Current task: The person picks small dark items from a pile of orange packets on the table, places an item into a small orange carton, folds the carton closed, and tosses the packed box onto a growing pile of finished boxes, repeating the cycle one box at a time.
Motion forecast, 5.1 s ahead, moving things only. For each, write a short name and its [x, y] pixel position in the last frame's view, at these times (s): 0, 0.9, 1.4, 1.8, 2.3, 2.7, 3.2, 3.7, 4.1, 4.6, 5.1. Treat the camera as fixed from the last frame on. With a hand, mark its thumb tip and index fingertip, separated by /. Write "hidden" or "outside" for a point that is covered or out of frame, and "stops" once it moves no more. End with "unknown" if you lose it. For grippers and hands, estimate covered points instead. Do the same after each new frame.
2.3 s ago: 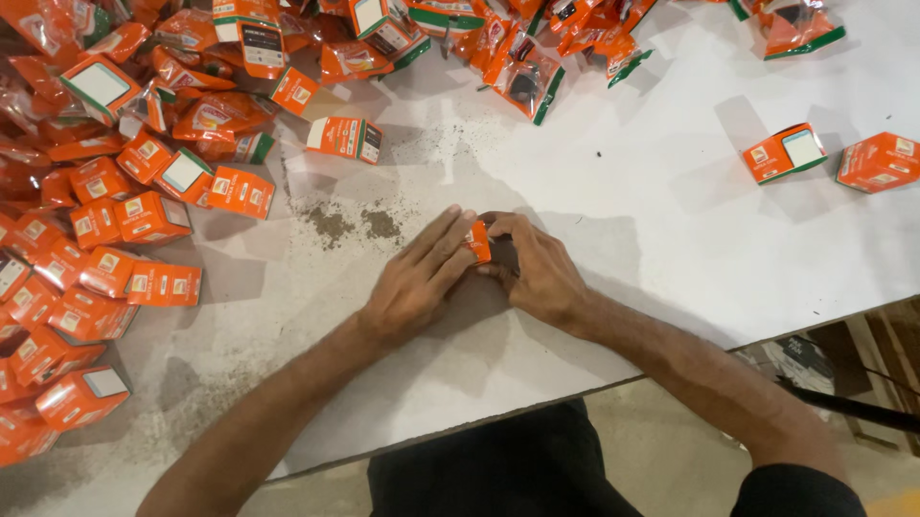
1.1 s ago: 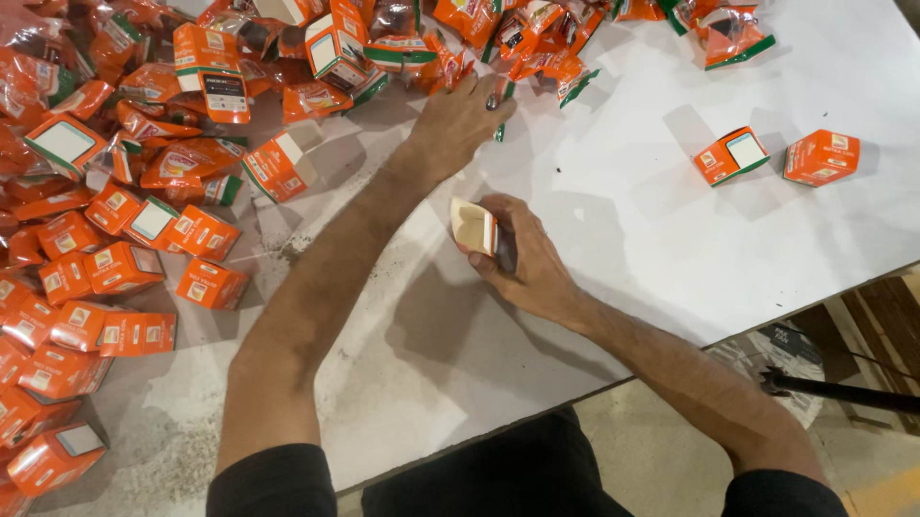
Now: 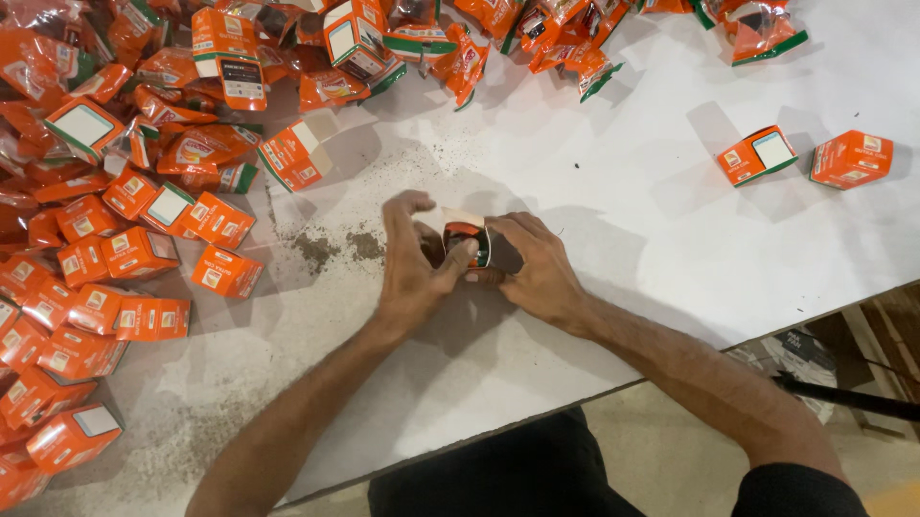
small orange carton: [469, 244] [470, 247] [480, 248] [467, 256] [273, 260] stops
small orange carton: [296, 154] [296, 154] [296, 154] [296, 154] [391, 192] [506, 198] [498, 228] [484, 229] [501, 231] [496, 229] [482, 233]
orange plastic packet: [461, 65] [461, 65] [461, 65] [461, 65] [461, 65] [466, 53] [438, 185] [475, 291] [480, 241] [471, 237] [465, 234]
left hand: [468, 243]/[433, 207] [450, 248]/[468, 218] [450, 271]/[462, 252] [453, 274]/[465, 257] [398, 201]/[386, 168] [449, 101]/[484, 44] [431, 211]/[413, 187] [477, 310]/[460, 319] [465, 245]/[466, 239] [459, 244]/[460, 238] [468, 229]/[447, 197]
right hand: [468, 281]/[482, 222] [477, 271]/[484, 237] [472, 271]/[499, 237] [478, 268]/[499, 217] [468, 270]/[485, 198] [492, 229]/[519, 173] [478, 267]/[483, 213] [480, 269]/[481, 219] [483, 271]/[479, 213] [483, 268]/[482, 220] [470, 273]/[485, 214]

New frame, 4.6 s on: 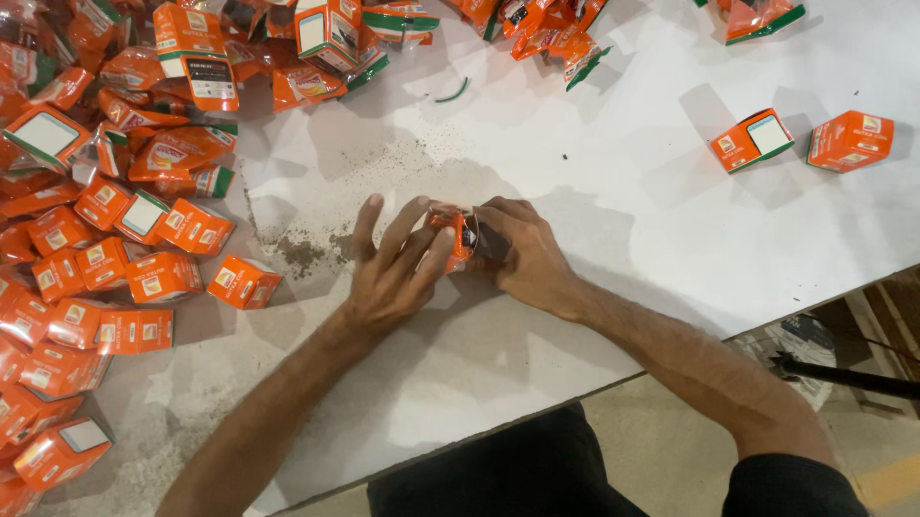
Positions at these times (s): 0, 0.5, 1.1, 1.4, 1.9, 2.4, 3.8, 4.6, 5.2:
small orange carton: [471, 238] [458, 241] [447, 238] [450, 242] [469, 243] [187, 355] stops
small orange carton: [328, 30] [328, 30] [328, 30] [328, 30] [328, 30] [328, 30] [460, 239] [467, 241] [443, 240]
orange plastic packet: [306, 85] [306, 85] [306, 85] [306, 85] [306, 85] [306, 85] [386, 213] [446, 234] [442, 236]
left hand: [445, 242]/[445, 237] [453, 227]/[431, 194] [435, 222]/[441, 222] [450, 230]/[458, 211] [459, 258]/[449, 248] [328, 217]/[306, 205] [381, 232]/[376, 212] [448, 240]/[425, 206] [422, 233]/[432, 224]
right hand: [471, 265]/[468, 216] [458, 271]/[470, 210] [464, 262]/[461, 225] [470, 261]/[470, 230] [466, 258]/[492, 227] [453, 261]/[471, 197] [459, 271]/[462, 221] [451, 280]/[456, 224] [453, 270]/[454, 226]

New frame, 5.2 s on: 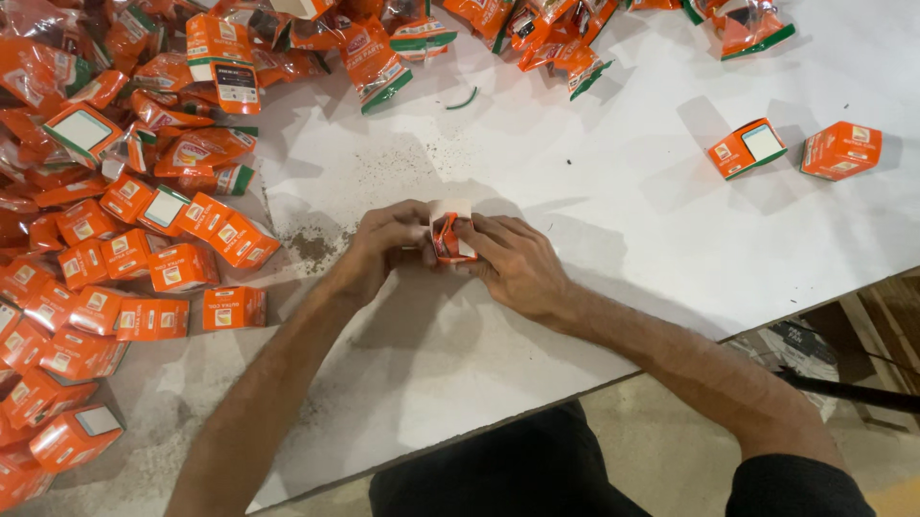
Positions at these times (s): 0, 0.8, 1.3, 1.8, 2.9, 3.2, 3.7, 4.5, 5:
small orange carton: [453, 236] [471, 241] [404, 226] [212, 279] stops
small orange carton: [223, 62] [223, 62] [223, 62] [206, 26] [460, 228] [465, 225] [453, 226] [448, 233] [460, 240]
orange plastic packet: [375, 66] [375, 66] [375, 66] [375, 66] [417, 241] [455, 241] [451, 228] [450, 233] hidden
left hand: [431, 233]/[441, 225] [462, 263]/[459, 245] [417, 262]/[414, 215] [231, 62]/[230, 27] [437, 260]/[412, 259] [454, 253]/[453, 238] [447, 224]/[414, 190] [444, 227]/[442, 223] [446, 258]/[447, 237]
right hand: [460, 270]/[461, 227] [469, 269]/[486, 221] [463, 272]/[478, 206] [453, 265]/[463, 204] [472, 246]/[469, 194] [479, 252]/[469, 200] [474, 253]/[468, 203] [472, 268]/[454, 234] [471, 261]/[485, 230]

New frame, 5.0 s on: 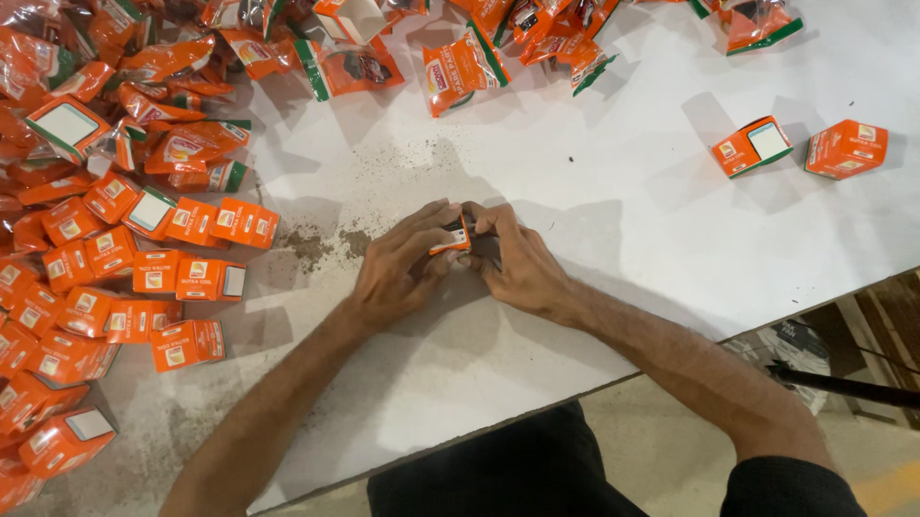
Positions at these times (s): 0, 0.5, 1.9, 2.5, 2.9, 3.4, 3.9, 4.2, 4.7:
small orange carton: [460, 238] [469, 237] [246, 258] stops
small orange carton: [349, 17] [349, 17] [452, 243] [458, 230] [469, 228] [469, 236] [448, 228] [448, 226] [456, 241]
orange plastic packet: [351, 69] [351, 69] [351, 69] [384, 127] [457, 250] [462, 236] [450, 232] [449, 233] hidden
left hand: [445, 256]/[447, 235] [454, 273]/[463, 255] [428, 230]/[420, 212] [374, 148]/[382, 118] [452, 242]/[455, 224] [454, 239]/[451, 221] [450, 220]/[450, 216] [423, 214]/[439, 217] [458, 278]/[459, 236]
right hand: [471, 259]/[486, 227] [473, 257]/[484, 213] [458, 268]/[459, 188] [462, 264]/[458, 204] [478, 261]/[464, 216] [458, 273]/[457, 218] [461, 261]/[464, 208] [463, 261]/[458, 218] [474, 256]/[486, 220]

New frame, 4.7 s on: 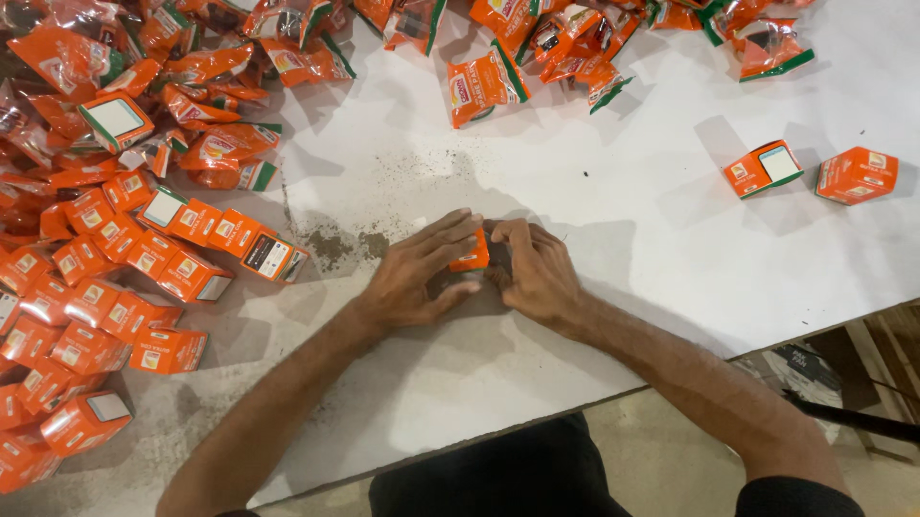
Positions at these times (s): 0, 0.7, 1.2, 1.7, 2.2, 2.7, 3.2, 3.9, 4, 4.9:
small orange carton: [471, 250] [489, 240] [225, 291] [58, 331] stops
small orange carton: hidden hidden hidden hidden hidden outside [403, 28] [543, 176] [546, 174] [515, 225]
orange plastic packet: [484, 83] [484, 83] [484, 83] [484, 83] [484, 83] [484, 83] [484, 83] [484, 83] [507, 82] [464, 218]
left hand: [471, 286]/[474, 245] [462, 271]/[474, 246] [243, 293]/[210, 266] [70, 305]/[0, 251] outside outside [419, 68]/outside [494, 178]/[534, 132] [490, 103]/[511, 46] [453, 211]/[465, 183]
right hand: [487, 267]/[501, 232] [487, 263]/[501, 215] [481, 259]/[499, 188] [492, 260]/[500, 198] [524, 278]/[526, 235] [509, 280]/[502, 232] [471, 266]/[468, 225] [523, 197]/[534, 159] [522, 200]/[539, 166] [487, 247]/[509, 201]

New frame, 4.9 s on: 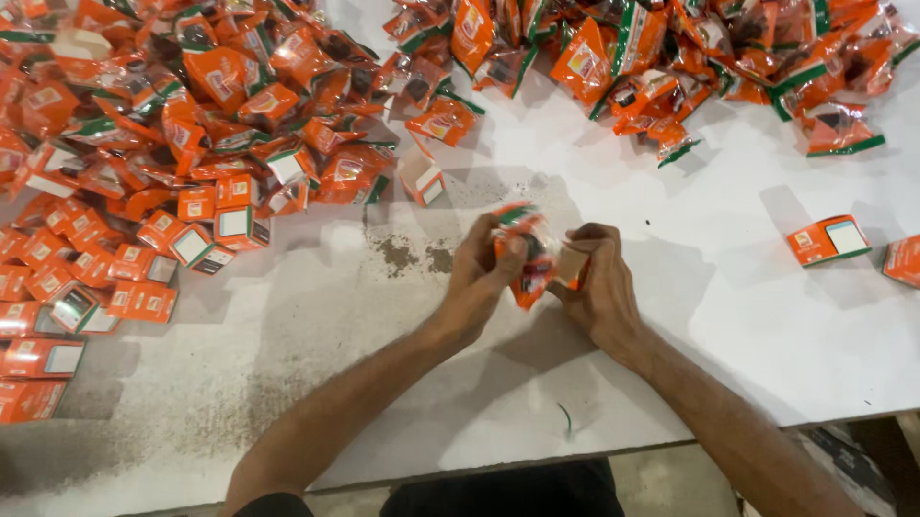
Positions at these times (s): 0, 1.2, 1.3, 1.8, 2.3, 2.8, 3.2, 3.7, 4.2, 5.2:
small orange carton: [571, 267] [554, 263] [547, 258] [524, 267] [515, 275] [523, 289] [523, 289] [472, 297] [364, 267] [364, 267]
small orange carton: hidden hidden hidden hidden hidden hidden hidden [434, 234] [433, 240] [514, 295]
orange plastic packet: [526, 253] [540, 256] [539, 255] [523, 271] [513, 276] hidden hidden hidden hidden hidden
left hand: [521, 244]/[532, 221] [548, 281]/[540, 254] [540, 281]/[529, 269] [516, 278]/[509, 271] [500, 284]/[518, 267] [514, 281]/[528, 264] [513, 302]/[518, 286] [472, 310]/[476, 287] [451, 249]/[442, 215] [320, 139]/[298, 96]
right hand: [539, 284]/[570, 243] [543, 300]/[551, 238] [541, 299]/[548, 237] [525, 312]/[559, 247] [541, 316]/[530, 260] [523, 314]/[537, 282] [525, 313]/[545, 261] [516, 324]/[539, 256] [512, 306]/[526, 246] [510, 330]/[514, 281]

